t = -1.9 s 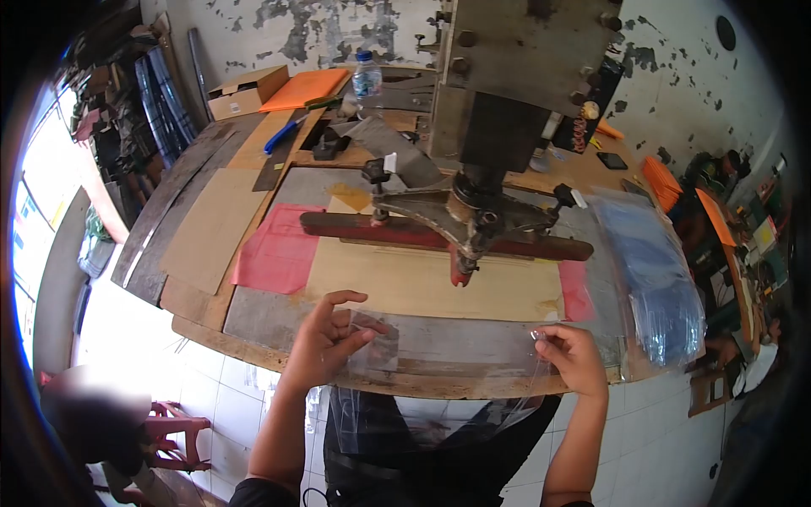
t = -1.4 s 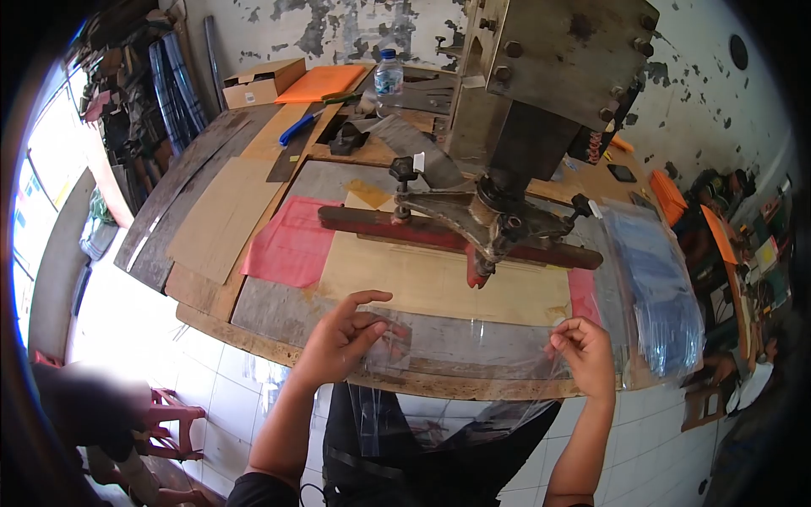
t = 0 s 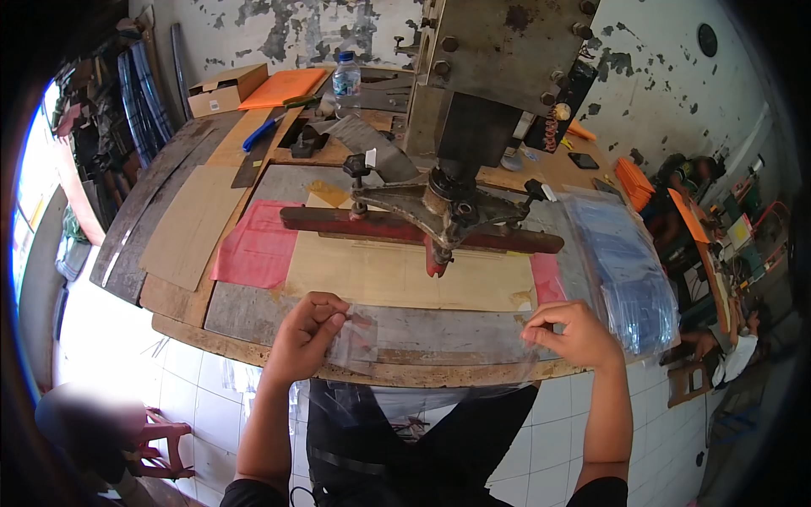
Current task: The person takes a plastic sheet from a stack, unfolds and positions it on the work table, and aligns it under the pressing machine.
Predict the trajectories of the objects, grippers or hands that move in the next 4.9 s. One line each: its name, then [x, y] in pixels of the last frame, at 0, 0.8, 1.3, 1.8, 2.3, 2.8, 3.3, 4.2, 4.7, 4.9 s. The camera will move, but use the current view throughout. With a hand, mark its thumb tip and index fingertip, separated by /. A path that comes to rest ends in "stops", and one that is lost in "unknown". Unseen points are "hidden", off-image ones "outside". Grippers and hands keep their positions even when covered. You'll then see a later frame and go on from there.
clear plastic sheet: [428, 369] [430, 369] [432, 370] [428, 370] [426, 375] [432, 368] [433, 359] [431, 359] [427, 350] [427, 349]
left hand: [341, 319]/[340, 306] [341, 320]/[341, 306] [341, 320]/[341, 303] [343, 320]/[341, 291] [347, 309]/[352, 285] [354, 276]/[364, 258] [372, 308]/[369, 284] [362, 310]/[374, 272] [361, 311]/[364, 276] [361, 310]/[364, 274]
right hand: [528, 339]/[528, 334] [531, 328]/[533, 327] [535, 323]/[541, 318] [534, 319]/[539, 310] [523, 308]/[526, 301] [507, 284]/[512, 276] [515, 294]/[507, 282] [509, 302]/[509, 288] stops

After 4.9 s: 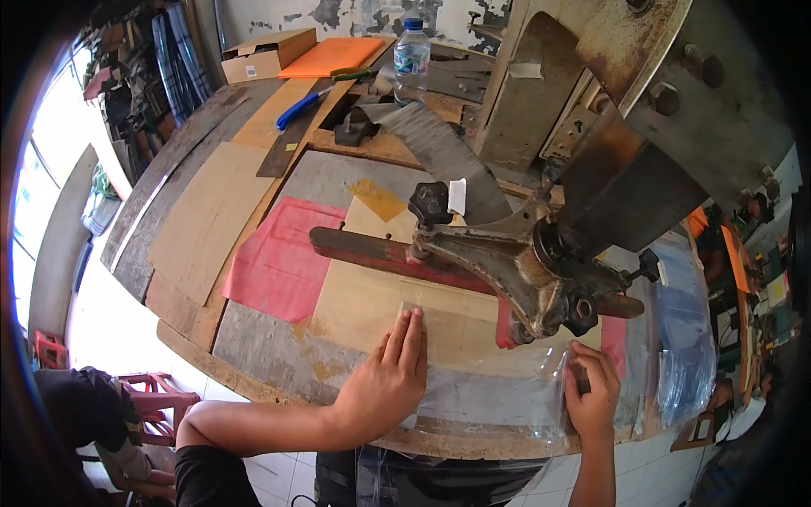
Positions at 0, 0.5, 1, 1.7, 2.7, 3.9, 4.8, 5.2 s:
clear plastic sheet: [474, 423] [471, 425] [472, 421] [470, 414] [480, 412] [492, 427] [479, 417] [475, 415]
left hand: [405, 369]/[414, 326] [403, 372]/[413, 329] [402, 362]/[413, 318] [407, 350]/[417, 303] [409, 350]/[417, 310] [404, 343]/[417, 307] [392, 320]/[407, 295] [391, 314]/[405, 293]
right hand: [569, 375]/[577, 361] [570, 375]/[579, 363] [568, 361]/[575, 347] [566, 351]/[576, 339] [568, 351]/[577, 341] [571, 348]/[581, 339] stops

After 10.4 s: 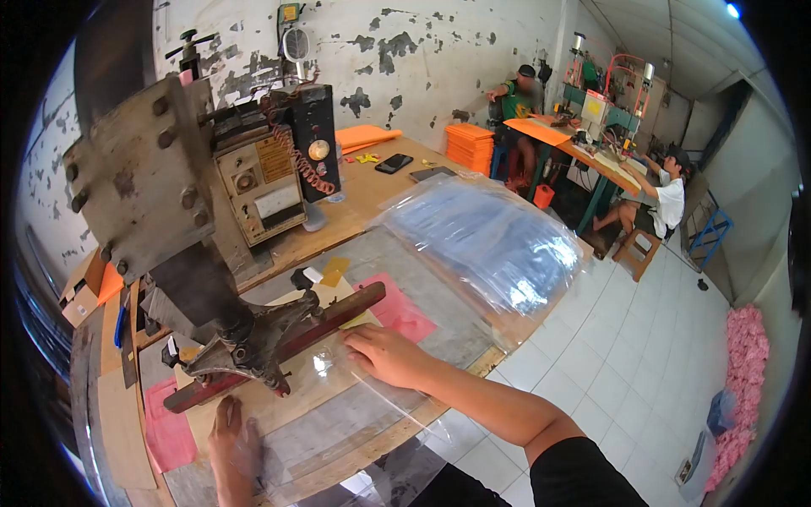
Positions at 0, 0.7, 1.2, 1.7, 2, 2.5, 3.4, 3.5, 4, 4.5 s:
left hand: [250, 426]/[237, 404] [239, 464]/[230, 448] [239, 501]/[213, 488] outside/[226, 500] outside/[231, 502] outside/[239, 502] outside/[242, 503] outside/[242, 503] outside/[243, 502] outside/[246, 502]
right hand: [352, 358]/[346, 340] [436, 382]/[440, 371] [446, 372]/[460, 372] [448, 364]/[456, 368] [453, 359]/[458, 364] stops

